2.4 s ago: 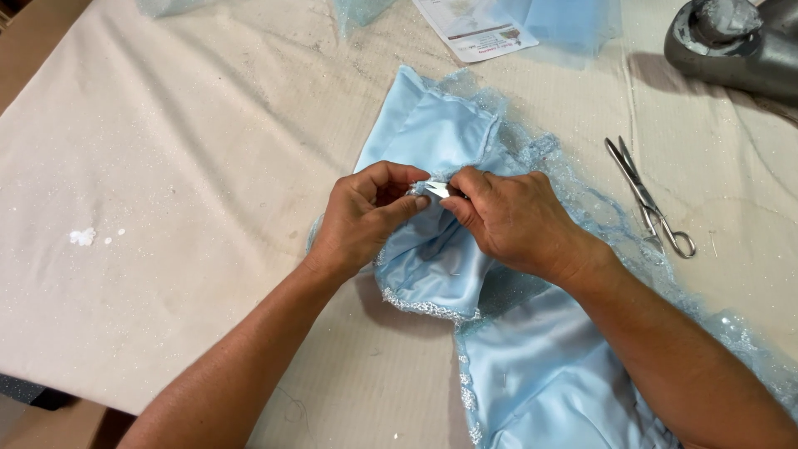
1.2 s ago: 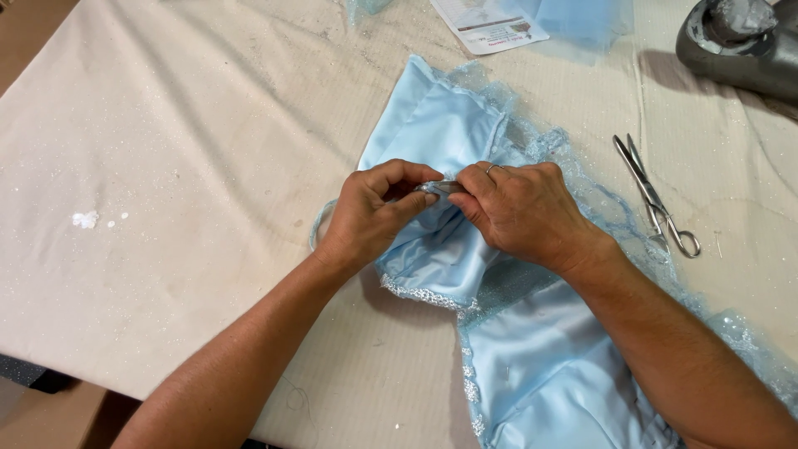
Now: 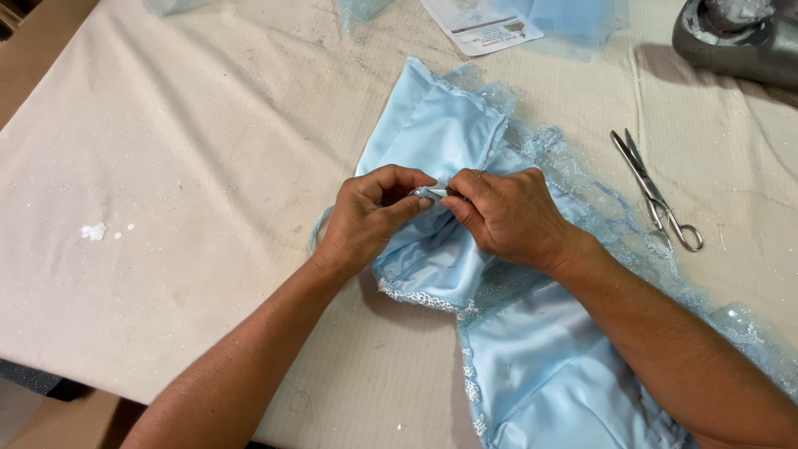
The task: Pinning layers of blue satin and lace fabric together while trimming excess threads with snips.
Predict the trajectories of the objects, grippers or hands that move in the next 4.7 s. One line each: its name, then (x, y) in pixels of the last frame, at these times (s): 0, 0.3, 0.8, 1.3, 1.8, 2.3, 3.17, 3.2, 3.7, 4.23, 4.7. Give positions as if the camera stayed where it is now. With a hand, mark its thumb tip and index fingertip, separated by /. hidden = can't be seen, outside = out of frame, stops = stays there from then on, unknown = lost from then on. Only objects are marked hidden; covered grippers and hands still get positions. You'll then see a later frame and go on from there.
black thread snips: (454, 193) (455, 193) (456, 193) (454, 195) (471, 179) (479, 158) (477, 158) (477, 159) (482, 157) (484, 159) (472, 191)
left hand: (432, 203)/(435, 184) (432, 202)/(435, 185) (432, 201)/(435, 184) (432, 203)/(435, 182) (435, 204)/(437, 181) (429, 201)/(418, 157) (414, 181)/(415, 187) (413, 181)/(414, 187) (393, 203)/(391, 200) (386, 245)/(394, 223) (385, 228)/(390, 219)
right hand: (447, 196)/(457, 195) (447, 196)/(457, 195) (449, 191)/(457, 193) (447, 195)/(458, 197) (460, 177)/(459, 186) (445, 172)/(456, 138) (443, 168)/(460, 142) (443, 168)/(460, 142) (447, 164)/(466, 138) (450, 161)/(470, 138) (500, 153)/(485, 141)

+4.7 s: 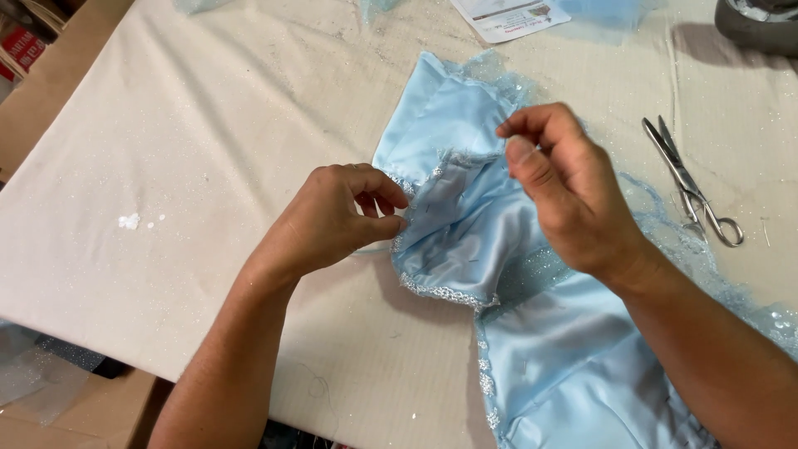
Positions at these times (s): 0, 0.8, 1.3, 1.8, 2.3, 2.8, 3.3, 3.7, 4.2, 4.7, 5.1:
black thread snips: (490, 186) (467, 245) (452, 253) (451, 251) (450, 252) (449, 251) (452, 251) (459, 242) (468, 239) (475, 228) (469, 233)
left hand: (400, 224)/(405, 214) (407, 218)/(401, 218) (406, 217)/(399, 214) (405, 218)/(396, 214) (399, 219)/(396, 214) (399, 216)/(398, 212) (390, 215)/(391, 209) (152, 201)/(162, 210) (98, 218)/(126, 221) (103, 198)/(115, 195) (313, 206)/(306, 196)
right hand: (516, 147)/(502, 134) (445, 210)/(433, 238) (430, 222)/(418, 249) (429, 221)/(419, 247) (427, 222)/(419, 249) (428, 220)/(422, 244) (431, 221)/(421, 246) (436, 208)/(430, 244) (448, 203)/(440, 243) (455, 192)/(443, 230) (449, 196)/(436, 234)

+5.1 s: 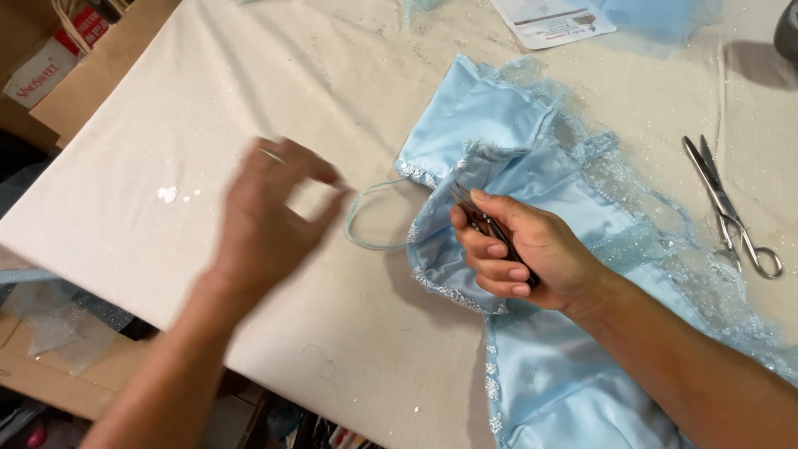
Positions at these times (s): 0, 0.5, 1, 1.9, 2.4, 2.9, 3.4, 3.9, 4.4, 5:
black thread snips: (491, 231) (484, 237) (465, 253) (455, 252) (454, 250) (453, 251) (457, 249) (462, 249) (467, 243) (506, 209)
left hand: (341, 190)/(335, 180) (419, 203)/(407, 217) (414, 214)/(408, 217) (409, 220)/(407, 218) (410, 221)/(408, 217) (409, 220)/(407, 218) (413, 219)/(412, 219) (416, 215)/(412, 214) (166, 191)/(165, 192) (257, 149)/(262, 153)
right hand: (474, 192)/(458, 229) (466, 197)/(453, 237) (448, 217)/(434, 248) (437, 219)/(424, 246) (434, 220)/(425, 247) (434, 220)/(425, 246) (438, 220)/(427, 245) (442, 216)/(431, 243) (454, 204)/(434, 238) (493, 168)/(474, 199)

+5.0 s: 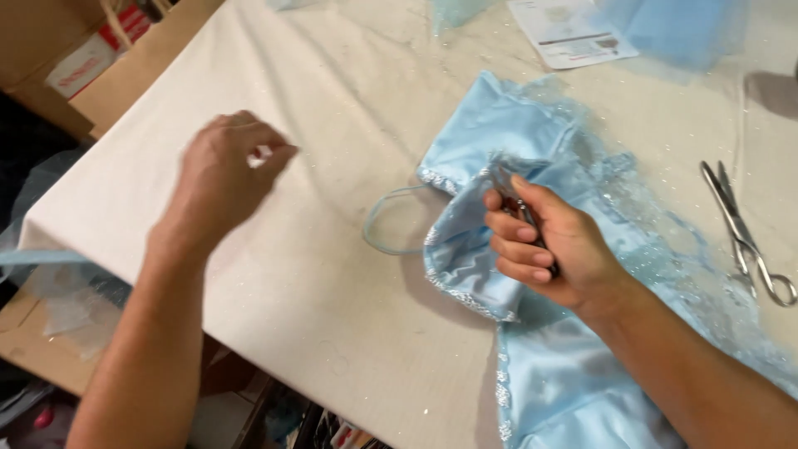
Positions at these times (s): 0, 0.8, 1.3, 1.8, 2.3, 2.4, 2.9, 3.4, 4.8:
light blue satin and lace bodice: (583, 282) (584, 276) (584, 277) (584, 277) (586, 276) (589, 275) (582, 279) (573, 280) (555, 255)
black thread snips: (525, 218) (498, 236) (491, 241) (493, 243) (511, 236) (529, 225) (565, 189) (560, 190) hidden
left hand: (287, 147)/(291, 151) (438, 212)/(431, 213) (445, 213)/(436, 210) (439, 209)/(432, 207) (442, 184)/(432, 195) (467, 213)/(441, 198) (456, 197)/(450, 200) (443, 245)/(418, 253) (424, 168)/(399, 177)
right hand: (514, 178)/(494, 206) (483, 199)/(459, 229) (475, 207)/(453, 236) (476, 209)/(455, 236) (498, 191)/(470, 219) (522, 178)/(492, 198) (570, 148)/(535, 165) (569, 147)/(535, 163) unknown

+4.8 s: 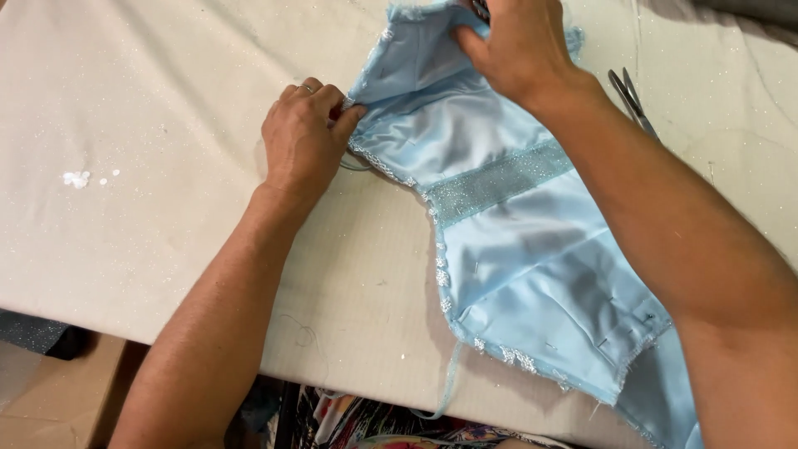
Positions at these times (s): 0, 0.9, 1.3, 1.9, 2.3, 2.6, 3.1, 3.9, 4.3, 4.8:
black thread snips: hidden (514, 225) (523, 295) (590, 417) (690, 276) (734, 230) (755, 162) (756, 175) stops
left hand: (360, 109)/(335, 123) (363, 108)/(344, 121) (362, 108)/(343, 120) (362, 105)/(348, 118) (356, 104)/(341, 125) (356, 103)/(342, 126) (354, 101)/(341, 121) (355, 100)/(339, 123) (343, 98)/(328, 130) (343, 98)/(329, 127)

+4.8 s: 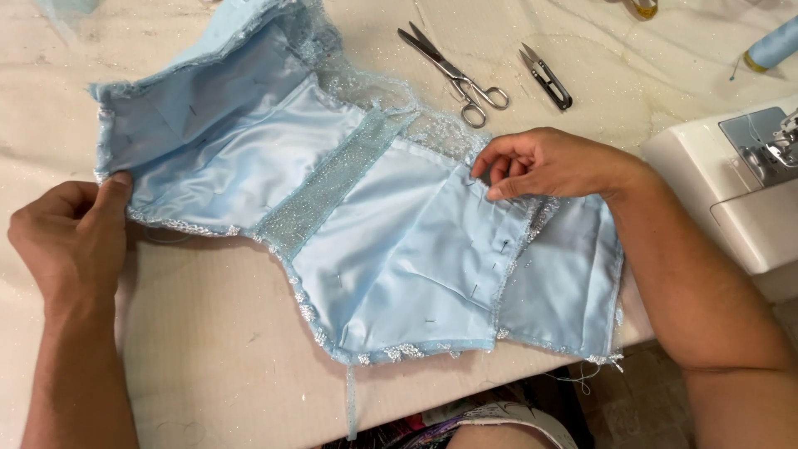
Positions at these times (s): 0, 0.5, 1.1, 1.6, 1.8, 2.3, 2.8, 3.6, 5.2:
light blue satin and lace bodice: (332, 181) (327, 184) (326, 184) (317, 186) (319, 187) (326, 174) (316, 178) (293, 204) outside
left hand: (121, 180)/(120, 216) (123, 178)/(117, 217) (119, 183)/(109, 225) (113, 181)/(106, 225) (117, 181)/(105, 225) (119, 179)/(115, 218) (122, 180)/(111, 223) outside outside
right hand: (492, 201)/(476, 185) (511, 203)/(507, 197) (485, 300)/(478, 299) (492, 290)/(481, 293) (487, 250)/(471, 245) (469, 186)/(460, 175) (510, 197)/(486, 188) (273, 280)/(242, 270) outside

